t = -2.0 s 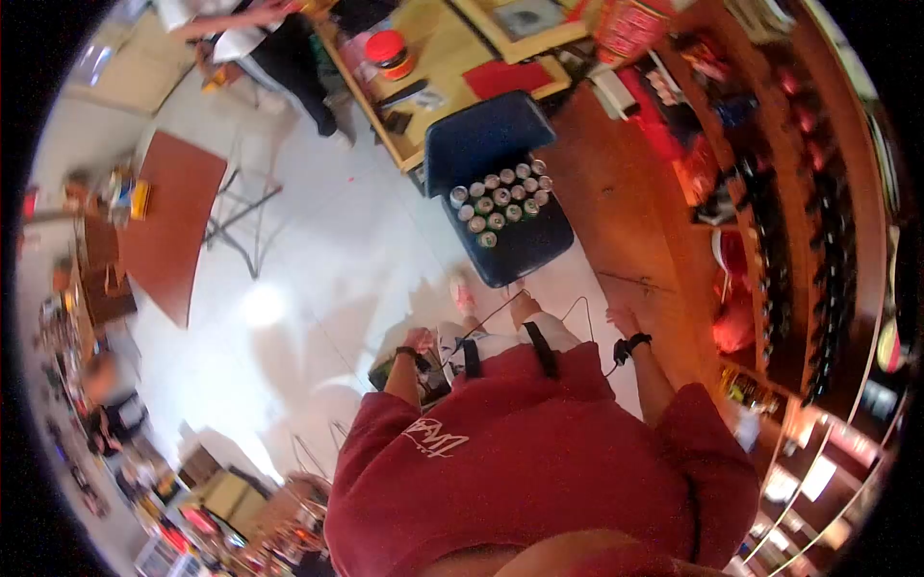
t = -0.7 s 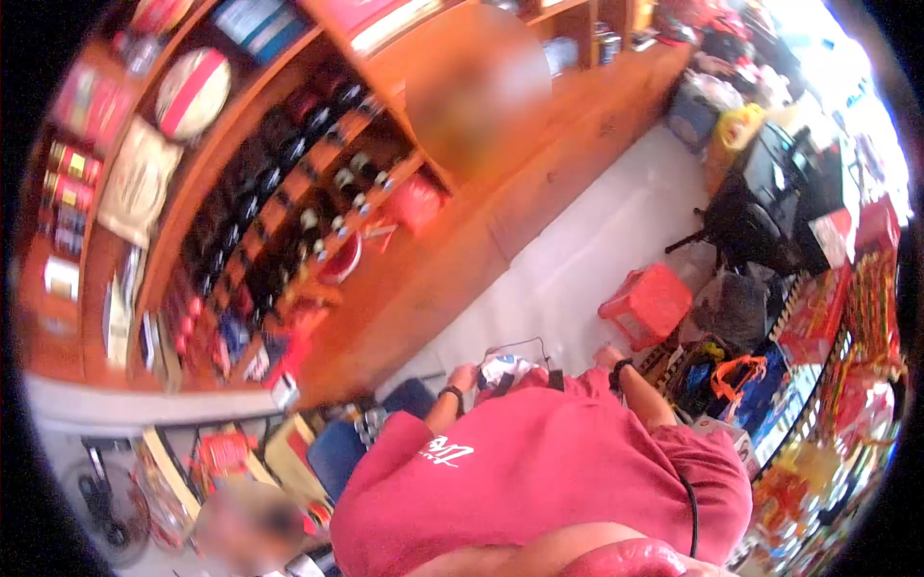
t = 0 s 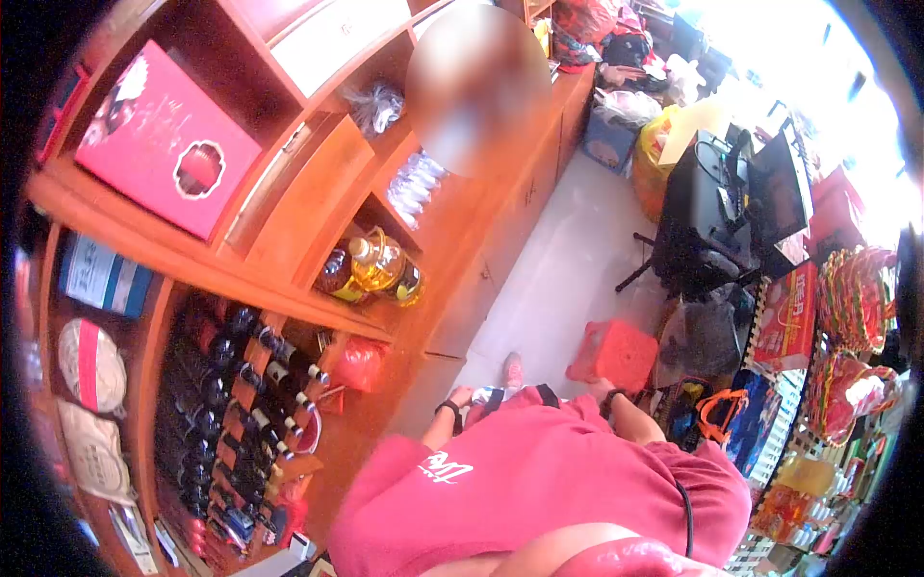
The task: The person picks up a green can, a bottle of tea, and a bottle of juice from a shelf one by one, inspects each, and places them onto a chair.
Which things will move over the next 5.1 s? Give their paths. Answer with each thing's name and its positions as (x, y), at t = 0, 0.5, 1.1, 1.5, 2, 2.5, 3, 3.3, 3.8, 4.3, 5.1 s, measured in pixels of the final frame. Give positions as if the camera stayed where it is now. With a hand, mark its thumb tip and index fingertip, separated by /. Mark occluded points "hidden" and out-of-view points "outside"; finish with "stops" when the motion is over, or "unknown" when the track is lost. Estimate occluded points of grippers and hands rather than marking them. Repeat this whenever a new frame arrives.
tea bottle with white cap: hidden outside outside outside outside outside outside outside outside outside (563, 39)
left hand: (482, 395)/(479, 396) (500, 327)/(495, 333) (575, 207)/(571, 209) (582, 162)/(578, 168) (576, 72)/(572, 74) outside outside outside outside outside (583, 37)/(566, 43)
right hand: (584, 390)/(584, 389) (595, 327)/(595, 329) (628, 237)/(621, 241) (627, 205)/(625, 210) (613, 86)/(613, 87) outside outside outside outside outside (577, 46)/(553, 37)

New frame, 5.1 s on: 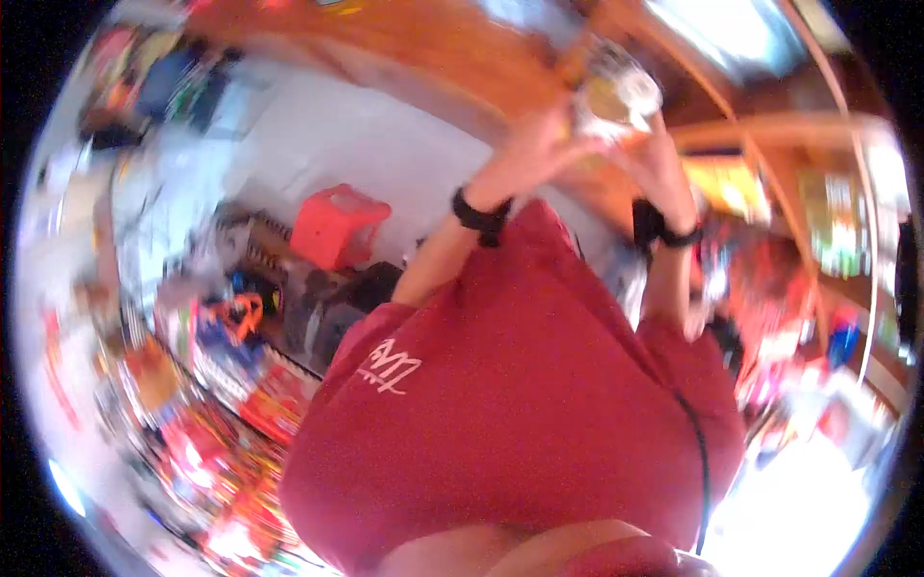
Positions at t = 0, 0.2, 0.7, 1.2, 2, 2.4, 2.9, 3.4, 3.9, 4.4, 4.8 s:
tea bottle with white cap: (614, 104) (658, 156) (750, 298) (748, 355) (771, 237) (519, 97) (212, 155) (167, 92) (135, 108) (121, 102) (134, 93)
left hand: (604, 143)/(595, 106) (650, 184)/(650, 154) (734, 307)/(745, 286) (744, 362)/(750, 345) (763, 257)/(767, 230) (522, 139)/(498, 97) (213, 179)/(198, 165) (165, 101)/(158, 99) (133, 113)/(130, 114) (119, 108)/(116, 108) (133, 95)/(131, 97)
right hand: (605, 144)/(628, 91) (650, 184)/(684, 141) (732, 307)/(762, 296) (729, 365)/(746, 355) (760, 256)/(775, 237) (527, 132)/(525, 70) (224, 172)/(211, 143) (172, 96)/(163, 86) (140, 108)/(132, 106) (125, 104)/(119, 101) (137, 92)/(132, 91)

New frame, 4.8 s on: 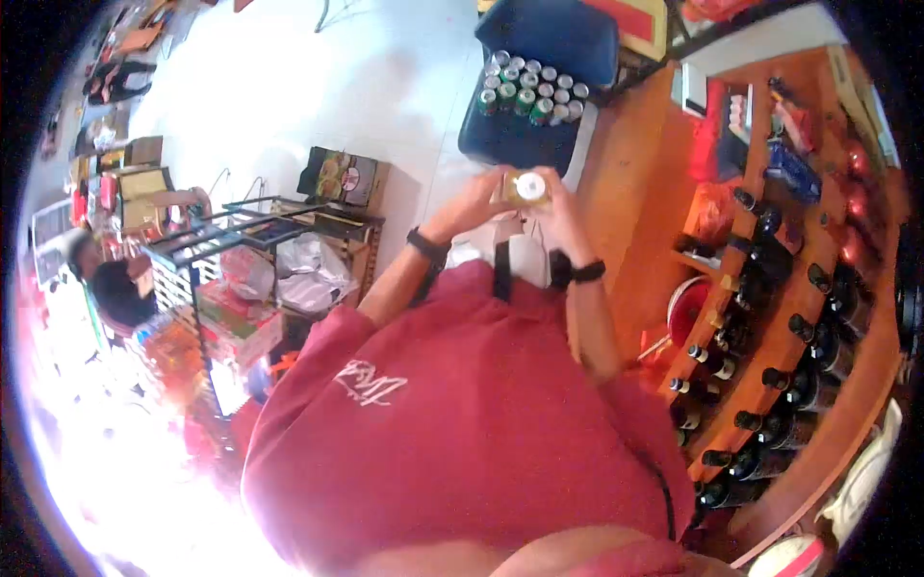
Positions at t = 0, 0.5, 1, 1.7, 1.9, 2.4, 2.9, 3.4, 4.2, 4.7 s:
tea bottle with white cap: (525, 188) (538, 127) (515, 134) (508, 113) stops
left hand: (518, 207)/(518, 175) (530, 139)/(526, 121) (505, 143)/(505, 135) (503, 118)/(497, 118) (508, 122)/(497, 114) (509, 122)/(496, 116) (509, 123)/(497, 120) (504, 123)/(495, 119) (429, 138)/(430, 139) (430, 135)/(430, 142)
right hand: (526, 205)/(535, 174) (536, 137)/(542, 119) (517, 137)/(521, 126) (508, 119)/(516, 107) (505, 123)/(519, 113) (504, 115)/(512, 103) (505, 112)/(511, 103) (505, 112)/(510, 105) (575, 138)/(578, 138) (540, 287)/(538, 292)

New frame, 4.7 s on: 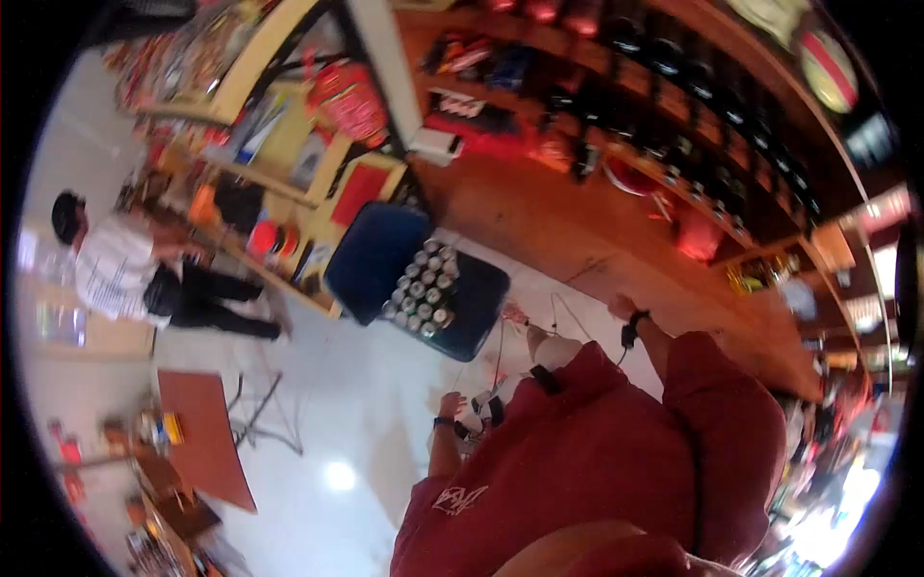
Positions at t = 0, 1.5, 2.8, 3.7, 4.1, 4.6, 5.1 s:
left hand: (459, 389)/(463, 389) (700, 373)/(694, 367) (780, 385)/(778, 382) (848, 393)/(848, 391) (875, 368)/(875, 368) (878, 352)/(880, 343) (877, 359)/(879, 350)
right hand: (606, 312)/(610, 314) (655, 455)/(647, 458) (749, 448)/(744, 449) (832, 418)/(832, 418) (873, 378)/(876, 374) (879, 364)/(883, 358) (880, 365)/(884, 357)

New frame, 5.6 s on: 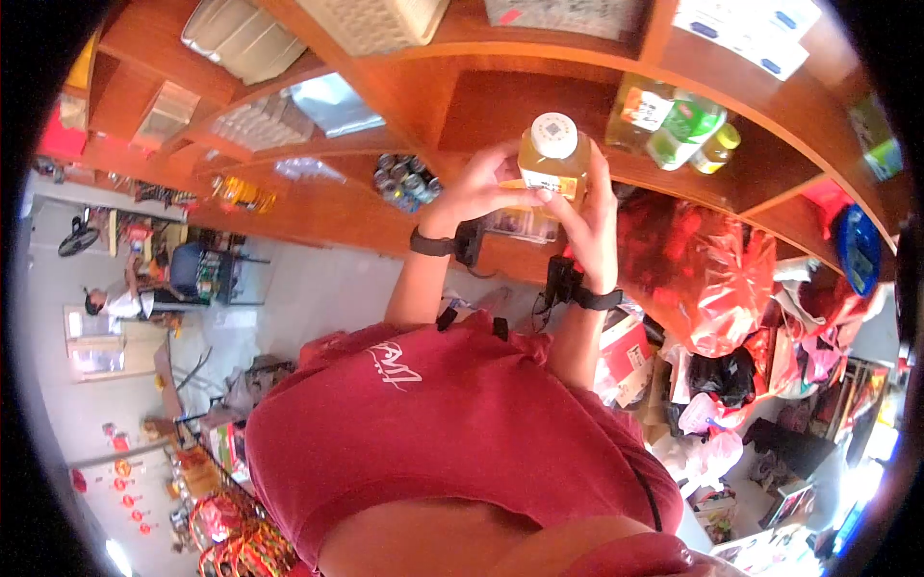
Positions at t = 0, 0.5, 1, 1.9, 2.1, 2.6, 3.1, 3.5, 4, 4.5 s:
tea bottle with white cap: (553, 162) (350, 199) (187, 339) (156, 316) (153, 307) (142, 314) (142, 309) (156, 296) (186, 279) (195, 278)
left hand: (540, 197)/(544, 148) (348, 235)/(333, 188) (194, 356)/(176, 344) (156, 317)/(150, 319) (154, 309)/(149, 312) (143, 317)/(138, 319) (142, 312)/(139, 313) (156, 296)/(155, 296) (187, 280)/(188, 281) (197, 281)/(198, 281)
right hand: (544, 190)/(581, 141) (344, 231)/(348, 168) (191, 351)/(180, 325) (156, 316)/(149, 305) (153, 307)/(147, 298) (142, 315)/(139, 308) (142, 310)/(140, 304) (156, 296)/(154, 293) (186, 281)/(186, 277) (195, 279)/(194, 278)

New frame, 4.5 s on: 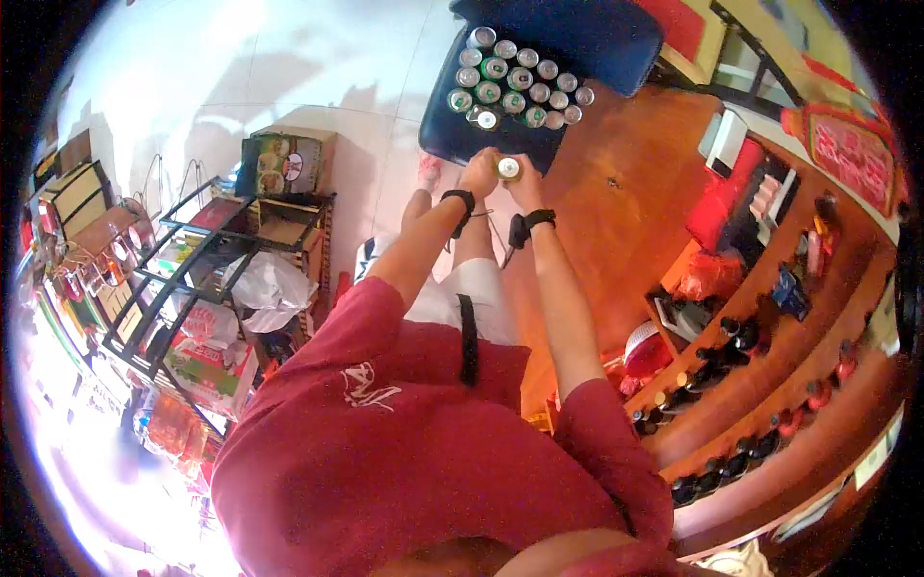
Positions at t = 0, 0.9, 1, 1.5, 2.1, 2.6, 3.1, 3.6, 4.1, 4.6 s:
tea bottle with white cap: (508, 169) (512, 138) (513, 139) (511, 137) (511, 131) (511, 130) (514, 129) (514, 129) (514, 129) hidden
left hand: (498, 163)/(497, 150) (504, 155)/(507, 137) (509, 150)/(508, 137) (520, 149)/(516, 134) (521, 131)/(512, 123) (519, 136)/(515, 126) (503, 156)/(497, 158) (387, 174)/(383, 171) (391, 196)/(397, 190) (485, 268)/(487, 257)
right hand: (503, 179)/(510, 159) (513, 146)/(525, 128) (514, 147)/(526, 129) (517, 139)/(516, 133) (516, 134)/(517, 127) (515, 140)/(517, 129) (510, 172)/(512, 164) (569, 257)/(568, 254) (482, 346)/(477, 333) (426, 364)/(431, 361)

